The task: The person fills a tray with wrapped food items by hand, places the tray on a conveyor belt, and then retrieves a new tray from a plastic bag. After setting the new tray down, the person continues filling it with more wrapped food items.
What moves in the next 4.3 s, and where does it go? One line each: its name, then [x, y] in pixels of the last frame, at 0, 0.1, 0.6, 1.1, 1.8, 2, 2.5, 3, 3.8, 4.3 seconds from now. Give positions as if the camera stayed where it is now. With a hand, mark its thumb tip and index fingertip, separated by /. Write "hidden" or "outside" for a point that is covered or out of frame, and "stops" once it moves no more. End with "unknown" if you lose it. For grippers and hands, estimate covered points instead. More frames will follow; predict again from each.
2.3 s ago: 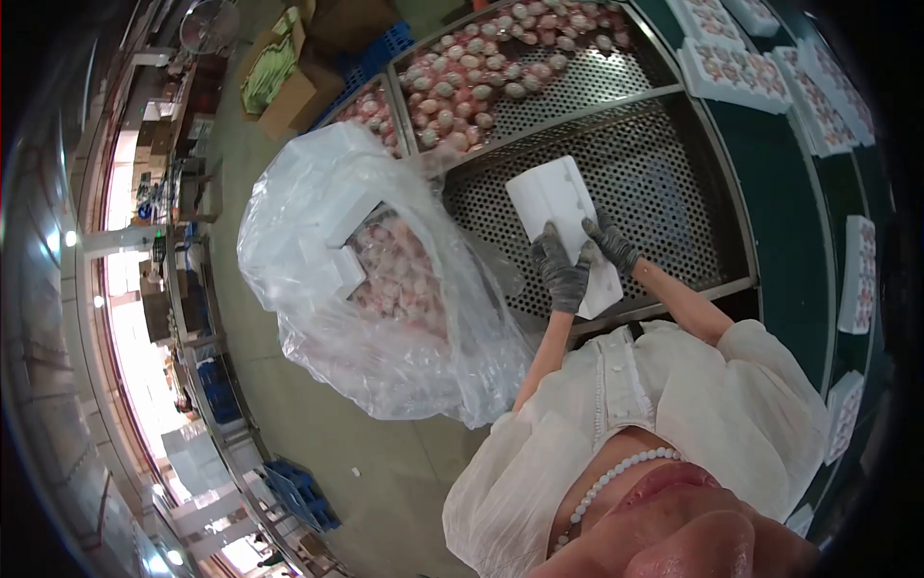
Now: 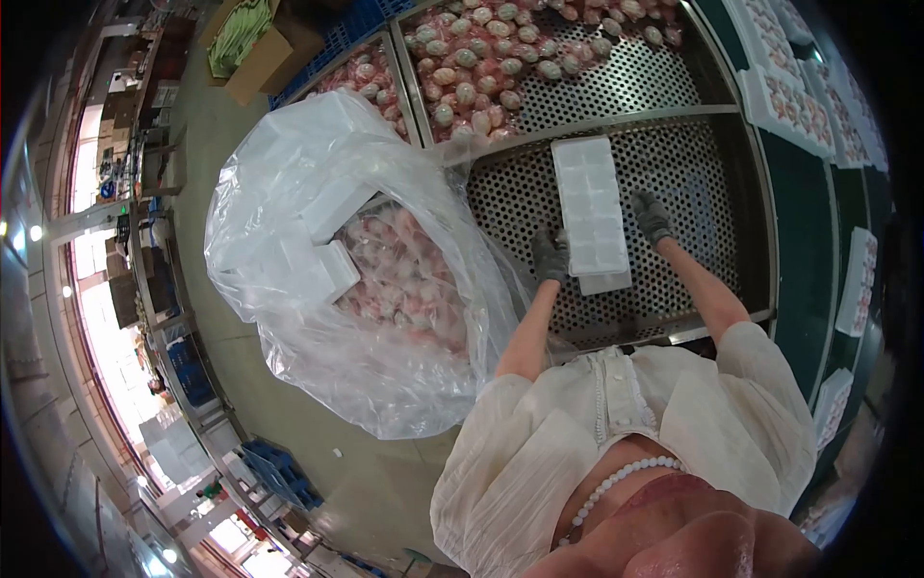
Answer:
pair of wrapped eggs: hidden hidden hidden hidden hidden hidden hidden [472, 75] [582, 95] [627, 125]
left hand: [560, 233]/[538, 228] [537, 214]/[516, 210] [509, 171]/[493, 170] [508, 171]/[506, 183] [508, 171]/[505, 180] [515, 182]/[512, 186] [513, 175]/[509, 186] [509, 171]/[501, 179] [515, 176]/[488, 165] [512, 174]/[486, 164]
right hand: [635, 200]/[634, 193] [628, 173]/[626, 165] [519, 38]/[507, 20] [485, 22]/[483, 13] [421, 42]/[419, 31] [419, 44]/[413, 34] [423, 58]/[412, 52] [465, 72]/[461, 63] [591, 73]/[575, 85] [636, 104]/[615, 110]

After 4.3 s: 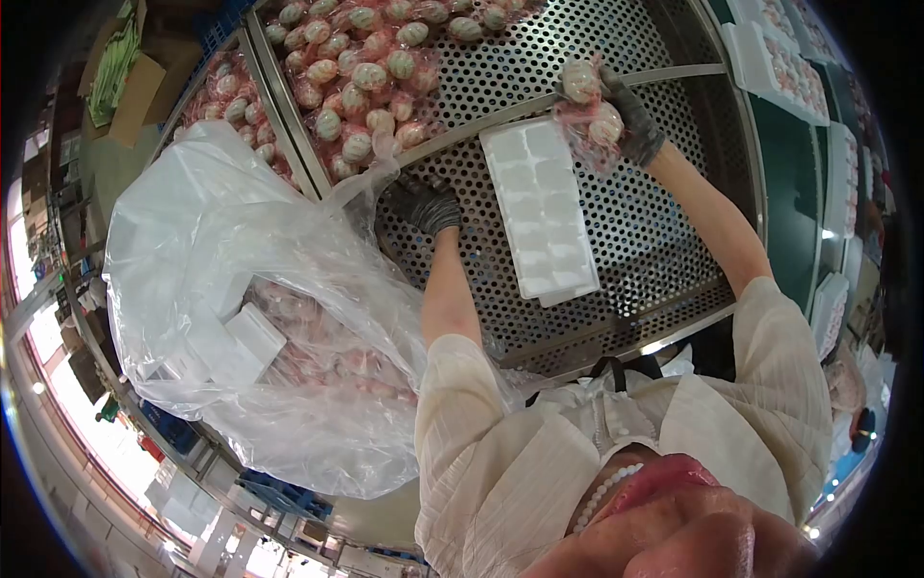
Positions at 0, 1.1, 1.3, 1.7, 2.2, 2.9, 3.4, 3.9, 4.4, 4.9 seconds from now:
pair of wrapped eggs: [592, 105] [623, 179] stops
wrapped egg: hidden hidden hidden hidden [598, 120] [643, 177] stops
left hand: [432, 180]/[397, 174] [437, 188]/[429, 189] [434, 183]/[429, 188] [438, 186]/[432, 192] [430, 181]/[416, 185] [428, 179]/[420, 190] [428, 172]/[421, 180] [425, 178]/[424, 191] stops
right hand: [605, 75]/[573, 83] [277, 49]/[272, 43] [283, 53]/[279, 45] [326, 65]/[308, 54] [608, 126]/[598, 108] [340, 58]/[319, 41] [315, 84]/[309, 71] [425, 81]/[424, 69] [317, 54]/[323, 48] [395, 66]/[405, 55]

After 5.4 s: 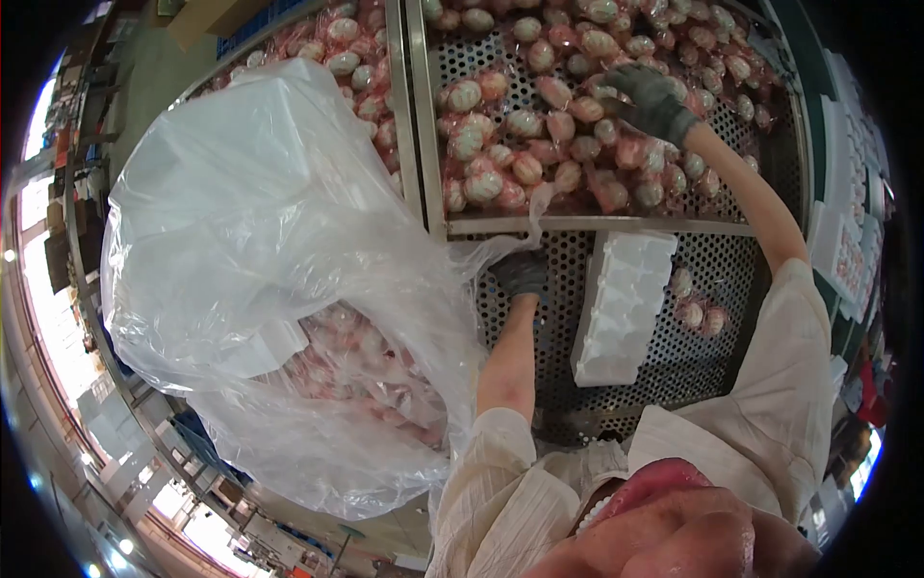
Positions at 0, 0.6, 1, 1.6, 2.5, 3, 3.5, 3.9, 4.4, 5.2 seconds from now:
left hand: [535, 239]/[525, 252] [538, 238]/[528, 243] [540, 241]/[525, 248] [539, 241]/[528, 249] [542, 244]/[525, 243] [539, 244]/[525, 247] [539, 242]/[521, 241] [539, 248]/[526, 247] [541, 241]/[527, 242] [552, 240]/[543, 241]
right hand: [611, 102]/[604, 80] [541, 80]/[532, 55] [613, 142]/[607, 125] [432, 119]/[430, 95] [605, 54]/[611, 44] [633, 107]/[632, 92] [636, 40]/[637, 6] [594, 1]/outside outside [627, 173]/[634, 165]

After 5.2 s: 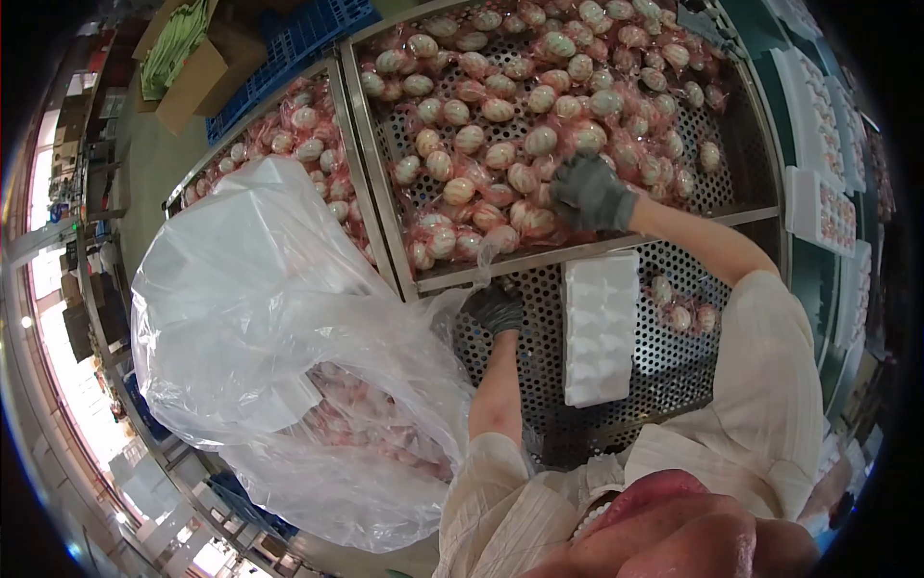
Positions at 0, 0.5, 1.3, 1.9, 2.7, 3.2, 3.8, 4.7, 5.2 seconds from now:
left hand: [513, 280]/[505, 282] [503, 279]/[491, 285] [517, 275]/[505, 278] [518, 280]/[483, 266] [507, 280]/[496, 287] [509, 285]/[493, 276] [505, 285]/[499, 291] [505, 284]/[500, 286] [508, 286]/[503, 296]
right hand: [564, 205]/[570, 195] [572, 234]/[571, 221] [526, 75]/[518, 66] [700, 302]/[712, 269] [501, 57]/[502, 31] [386, 95]/[373, 70] [424, 80]/[419, 54] [405, 137]/[386, 123] [490, 191]/[482, 164]

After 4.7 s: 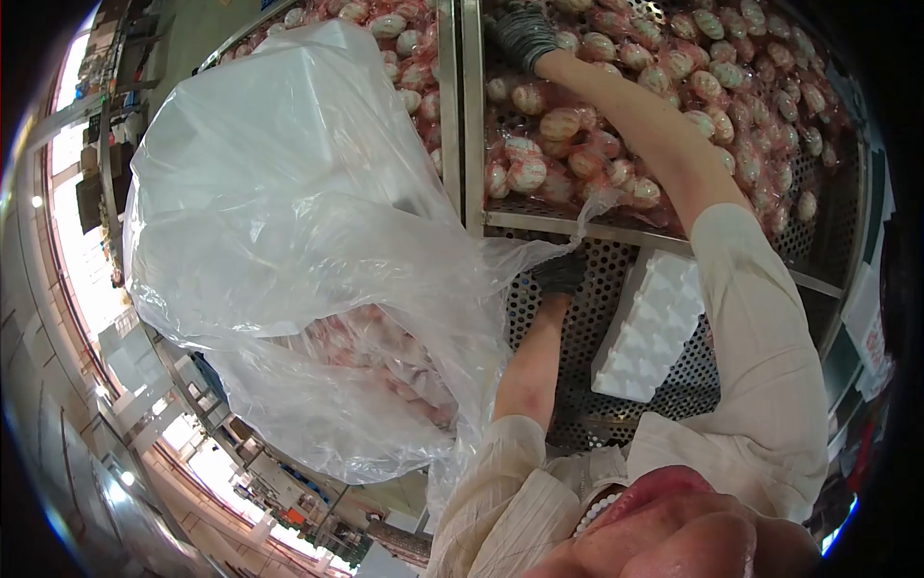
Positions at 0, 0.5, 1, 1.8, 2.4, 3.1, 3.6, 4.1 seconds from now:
pair of wrapped eggs: [720, 328] [720, 328] [720, 328] [720, 328] [723, 334] [729, 356] [741, 338] [718, 380]
wrapped egg: hidden hidden hidden hidden [752, 372] [750, 393] [751, 375] [728, 421]
wrapped egg: [749, 326] [749, 326] [749, 326] [749, 326] [744, 328] [745, 336] [751, 330] [728, 389]
left hand: [577, 244]/[570, 243] [581, 248]/[570, 256] [591, 247]/[564, 218] [677, 368]/[682, 352] [730, 336]/[740, 314] [728, 379]/[751, 346] [744, 350]/[752, 311] [712, 389]/[719, 369]
right hand: [515, 42]/[494, 19] [616, 141]/[614, 107] [736, 273]/[771, 246] [761, 366]/[793, 338] [739, 356]/[752, 335] [727, 390]/[746, 370] [749, 363]/[747, 347] [740, 412]/[731, 385]

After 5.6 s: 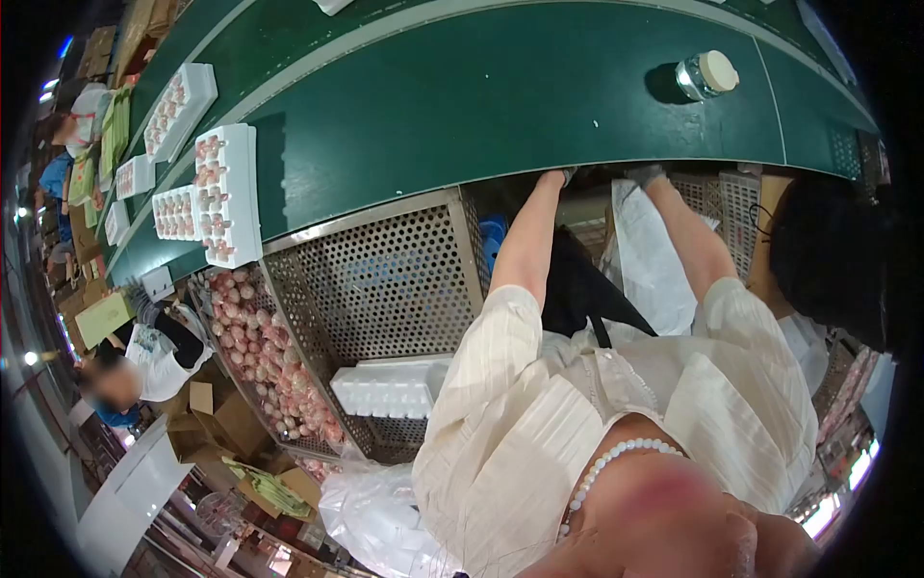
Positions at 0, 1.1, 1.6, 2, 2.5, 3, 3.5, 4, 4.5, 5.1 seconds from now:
white foam egg tray: [390, 390] [389, 397] [401, 381] [403, 383] [393, 395] [374, 421] stops
wrapped egg: hidden hidden hidden hidden [299, 353] [324, 395] [347, 400] [349, 384] [356, 381] hidden
left hand: [582, 162]/[575, 152] [410, 412]/[410, 427] [449, 396]/[444, 399] [433, 397]/[435, 400] [400, 403]/[413, 398] [352, 421]/[352, 410] [348, 406]/[350, 398] [361, 384]/[359, 383] stops
right hand: [614, 142]/[601, 143] [397, 387]/[382, 374] [406, 359]/[402, 344] [294, 395]/[279, 376] [299, 366]/[288, 340] [328, 399]/[312, 382] [350, 412]/[341, 396] [349, 394]/[338, 386] [354, 384]/[350, 374] [357, 378]/[356, 374]

